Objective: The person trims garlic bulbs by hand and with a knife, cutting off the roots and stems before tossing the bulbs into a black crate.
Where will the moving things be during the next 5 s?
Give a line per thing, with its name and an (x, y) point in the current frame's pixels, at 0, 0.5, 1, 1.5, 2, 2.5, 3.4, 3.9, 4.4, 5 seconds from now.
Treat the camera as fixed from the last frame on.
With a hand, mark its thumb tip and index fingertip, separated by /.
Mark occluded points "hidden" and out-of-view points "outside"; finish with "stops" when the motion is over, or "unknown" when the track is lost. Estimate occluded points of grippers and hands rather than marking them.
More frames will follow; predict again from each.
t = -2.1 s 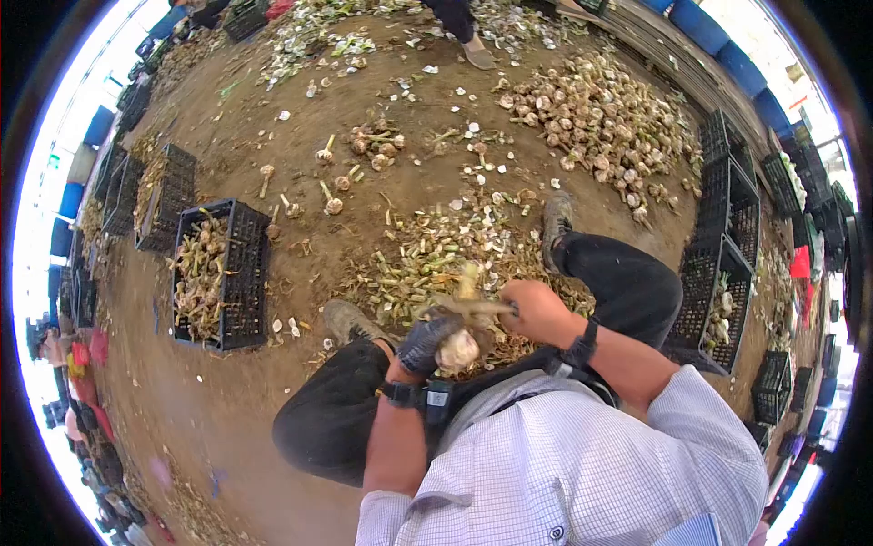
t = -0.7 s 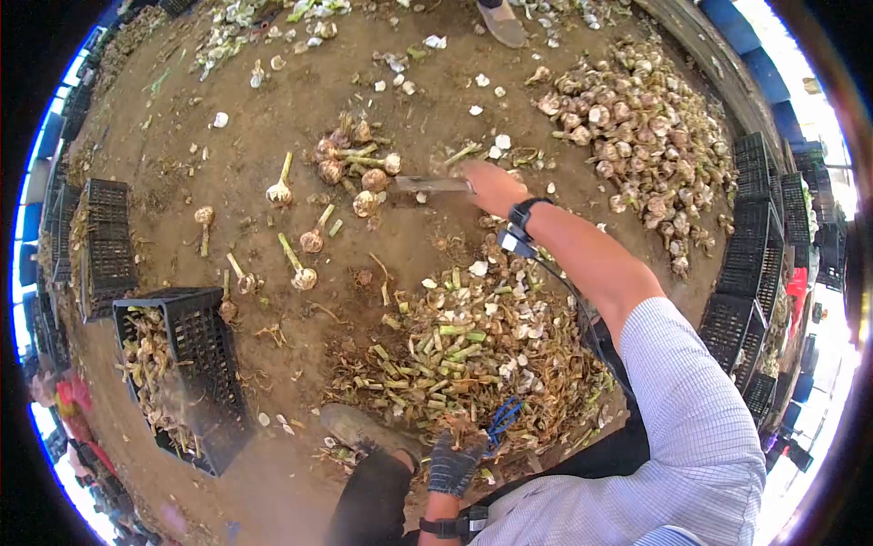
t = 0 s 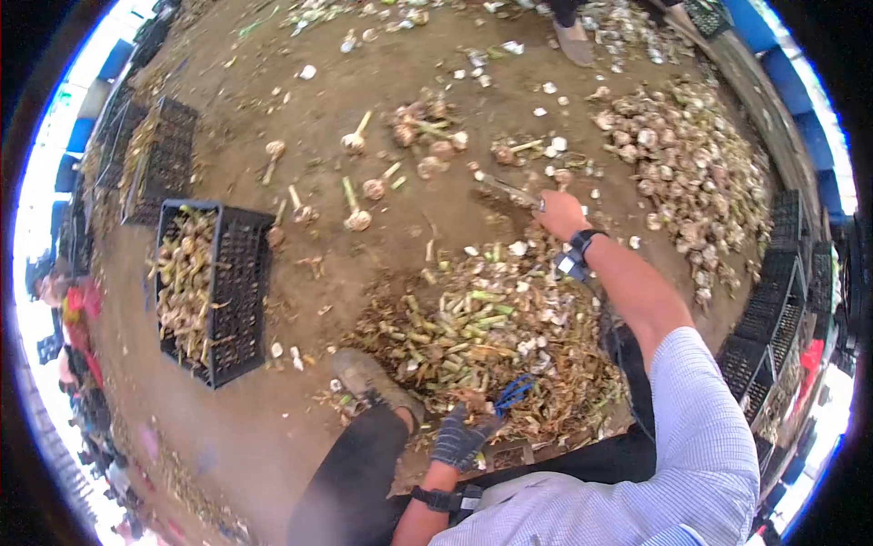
broad-bladed knife: (510, 191) (492, 187) (470, 336) (502, 496) (506, 497) (545, 396) (511, 492) (535, 436) (548, 379) (641, 198)
brownish garlic bulb: hidden (527, 172) (470, 391) (492, 455) (501, 456) (502, 511) (495, 483) (492, 470) (523, 444) hidden
left hand: (498, 424)/(479, 410) (490, 414)/(482, 399) (500, 410)/(478, 382) (518, 487)/(516, 469) (520, 493)/(512, 462) (519, 524)/(516, 487) (510, 470)/(523, 450) (497, 473)/(503, 458) (526, 454)/(520, 426) (482, 406)/(484, 399)
right hand: (541, 214)/(547, 203) (519, 196)/(519, 187) (484, 394)/(478, 367) (538, 509)/(547, 494) (539, 507)/(553, 495) (573, 424)/(582, 418) (536, 498)/(553, 490) (559, 453)/(567, 446) (536, 430)/(543, 409) (631, 217)/(644, 216)

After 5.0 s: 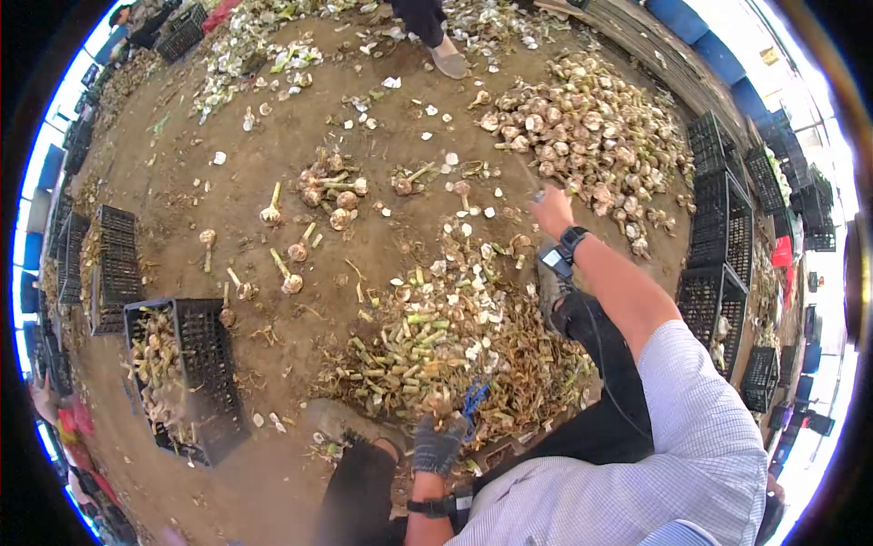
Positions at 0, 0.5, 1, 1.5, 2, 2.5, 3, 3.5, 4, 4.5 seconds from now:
broad-bladed knife: (533, 180) (441, 175) (422, 184) (444, 137) (381, 237) (392, 360) (487, 464) (494, 472) (530, 408) (490, 460)
short-stemmed garlic bulb: (462, 188) (448, 189) (410, 201) hidden hidden hidden hidden hidden hidden hidden
brown garlic bulb with green stem: (402, 184) (402, 184) (402, 184) (402, 184) (405, 275) (413, 394) (449, 400) (467, 421) (489, 415) (478, 436)
left hand: (445, 415)/(448, 409) (426, 381)/(430, 375) (423, 364)/(427, 358) (432, 362)/(424, 349) (407, 370)/(420, 363) (407, 399)/(415, 379) (488, 460)/(479, 448) (510, 493)/(499, 477) (518, 462)/(499, 437) (501, 468)/(502, 450)
right hand: (528, 201)/(542, 196) (449, 193)/(455, 182) (416, 208)/(417, 191) (451, 152)/(458, 139) (409, 249)/(412, 241) (428, 410)/(425, 385) (521, 474)/(526, 457) (526, 478)/(532, 462) (523, 460)/(517, 440) (507, 477)/(513, 457)

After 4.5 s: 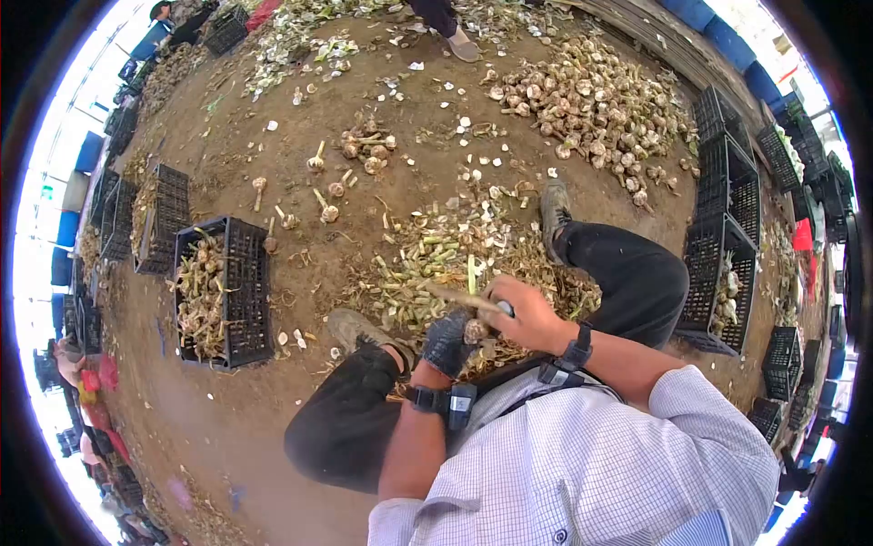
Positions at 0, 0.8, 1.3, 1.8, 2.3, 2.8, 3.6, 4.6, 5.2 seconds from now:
broad-bladed knife: (468, 299) (475, 279) (549, 192) (496, 280) (495, 253) (482, 260) (492, 254) (501, 256) (487, 324)
garlic bulb with long green stem: (329, 213) (329, 213) (329, 213) (329, 213) (329, 213) (346, 222) (443, 318) (492, 309) (477, 307)
left hand: (483, 324)/(486, 310) (490, 336)/(468, 323) (496, 324)/(471, 305) (386, 275)/(378, 279) (339, 235)/(315, 231) (357, 225)/(343, 221) (439, 282)/(453, 284) (494, 329)/(489, 312) (498, 334)/(489, 319)
right hand: (483, 316)/(490, 303) (482, 322)/(486, 312) (545, 259)/(542, 238) (513, 291)/(530, 289) (501, 275)/(516, 279) (480, 270)/(498, 278) (509, 280)/(509, 275) (503, 307)/(502, 297) (519, 334)/(521, 320)

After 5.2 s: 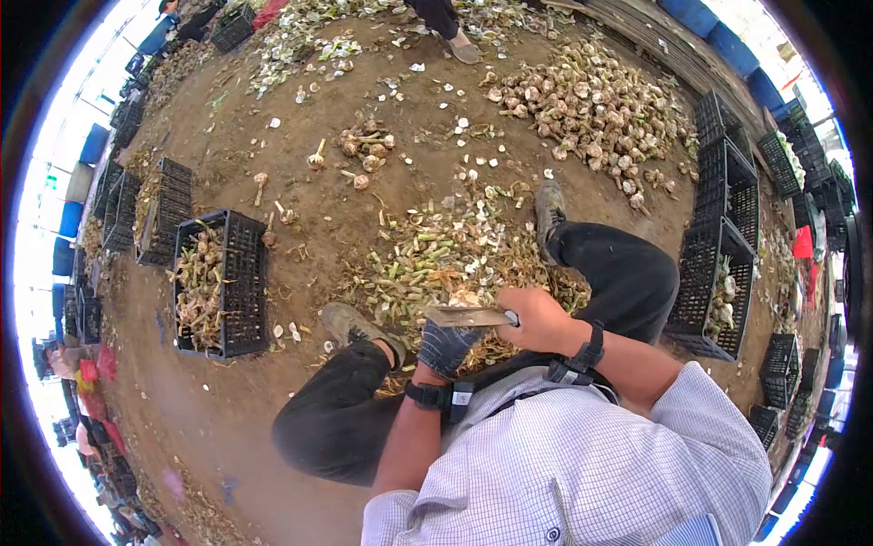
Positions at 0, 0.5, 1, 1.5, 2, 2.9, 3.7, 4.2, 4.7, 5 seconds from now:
broad-bladed knife: (471, 317) (478, 316) (470, 262) (631, 120) (497, 224) (494, 213) (495, 212) (492, 291) (478, 296) (472, 247)
pinkish garlic bulb with stem: (360, 182) (360, 182) (360, 182) (360, 182) (360, 182) (402, 205) (475, 294) (444, 350) (465, 313) (472, 299)
left hand: (484, 328)/(476, 314) (480, 328)/(469, 313) (483, 324)/(463, 306) (437, 290)/(425, 279) (367, 217)/(346, 212) (400, 213)/(407, 203) (477, 296)/(478, 281) (444, 313)/(460, 315) (475, 325)/(471, 304) (487, 316)/(479, 293)
right hand: (503, 327)/(505, 313) (500, 324)/(504, 310) (471, 303)/(479, 282) (596, 129)/(588, 141) (503, 246)/(511, 240) (493, 238)/(506, 240) (498, 258)/(504, 244) (511, 305)/(519, 294) (475, 317)/(483, 299) (477, 289)/(479, 287)

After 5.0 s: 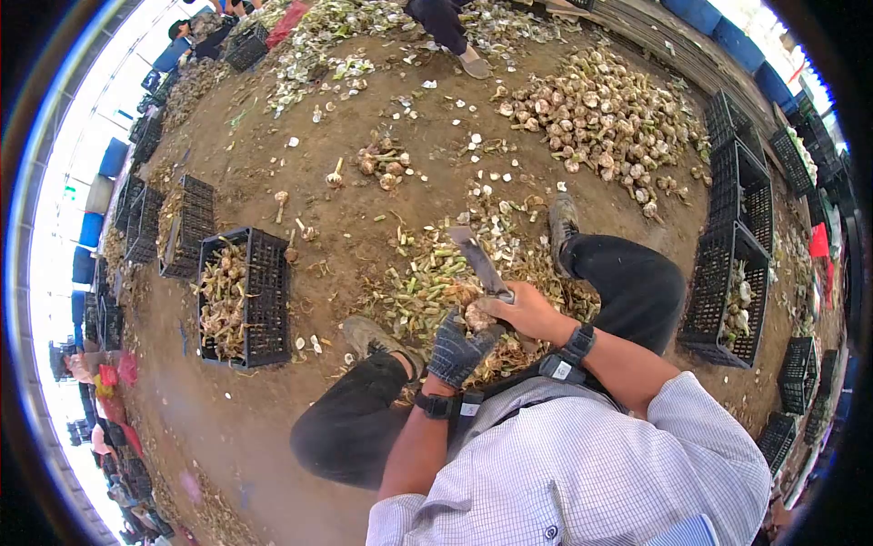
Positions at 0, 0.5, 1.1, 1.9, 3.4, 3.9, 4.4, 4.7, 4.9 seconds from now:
broad-bladed knife: (480, 265) (482, 332) (520, 306) (653, 151) (480, 256) (440, 233) (338, 202) (367, 194) (393, 176)
pinkish garlic bulb with stem: (479, 315) (472, 309) (480, 334) hidden hidden hidden hidden hidden hidden
dark brown garlic bulb with stem: (291, 254) (291, 254) (291, 254) hidden (287, 247) (285, 247) (294, 238) (352, 229) (373, 227)
left hand: (496, 331)/(488, 308) (483, 339)/(483, 327) (483, 344)/(486, 320) (324, 380)/(305, 369) (301, 250)/(286, 257) (284, 252)/(287, 248) (295, 230)/(305, 231) (359, 243)/(354, 228) (394, 245)/(378, 217)
right hand: (485, 305)/(488, 303) (513, 337)/(519, 322) (535, 322)/(544, 315) (619, 165)/(611, 182) (484, 277)/(495, 275) (447, 253)/(461, 249) (338, 235)/(348, 220) (357, 234)/(367, 221) (385, 218)/(396, 224)

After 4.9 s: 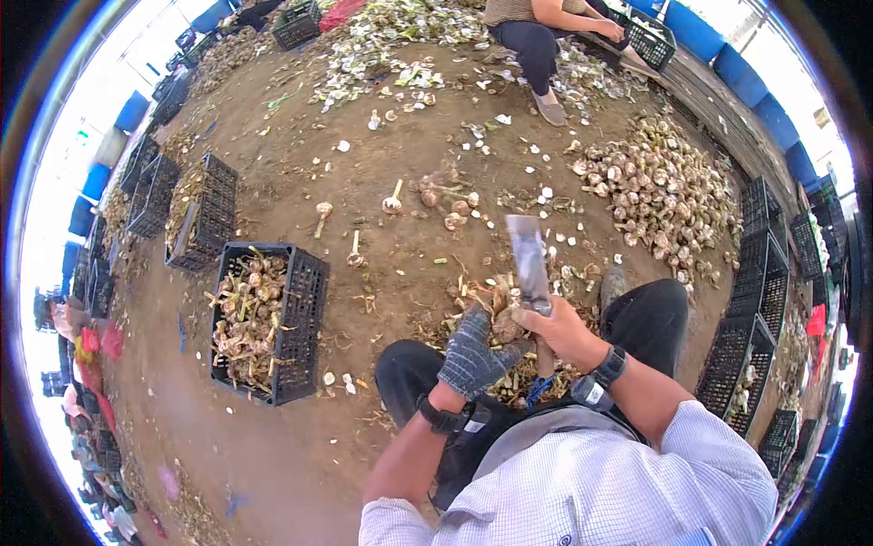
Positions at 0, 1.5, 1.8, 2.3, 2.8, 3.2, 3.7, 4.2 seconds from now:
broad-bladed knife: (529, 262) (550, 302) (561, 304) (539, 340) (542, 288) (700, 223) (623, 249) (601, 267)
dark brown garlic bulb with stem: (509, 324) (533, 351) (558, 345) (552, 366) (545, 331) hidden hidden hidden
large pinkish garlic bulb: (454, 220) (454, 220) (454, 220) (454, 220) (454, 220) (454, 220) (457, 217) (485, 256)
left hand: (518, 340)/(500, 302) (536, 364)/(519, 329) (530, 360)/(523, 333) (531, 371)/(537, 357) (529, 347)/(523, 332) (496, 294)/(478, 266) (459, 234)/(449, 218) (488, 256)/(481, 248)
right hand: (519, 312)/(519, 313) (549, 341)/(551, 338) (545, 353)/(552, 337) (559, 357)/(569, 348) (542, 329)/(543, 319) (658, 235)/(655, 236) (605, 276)/(606, 280) (597, 293)/(598, 293)

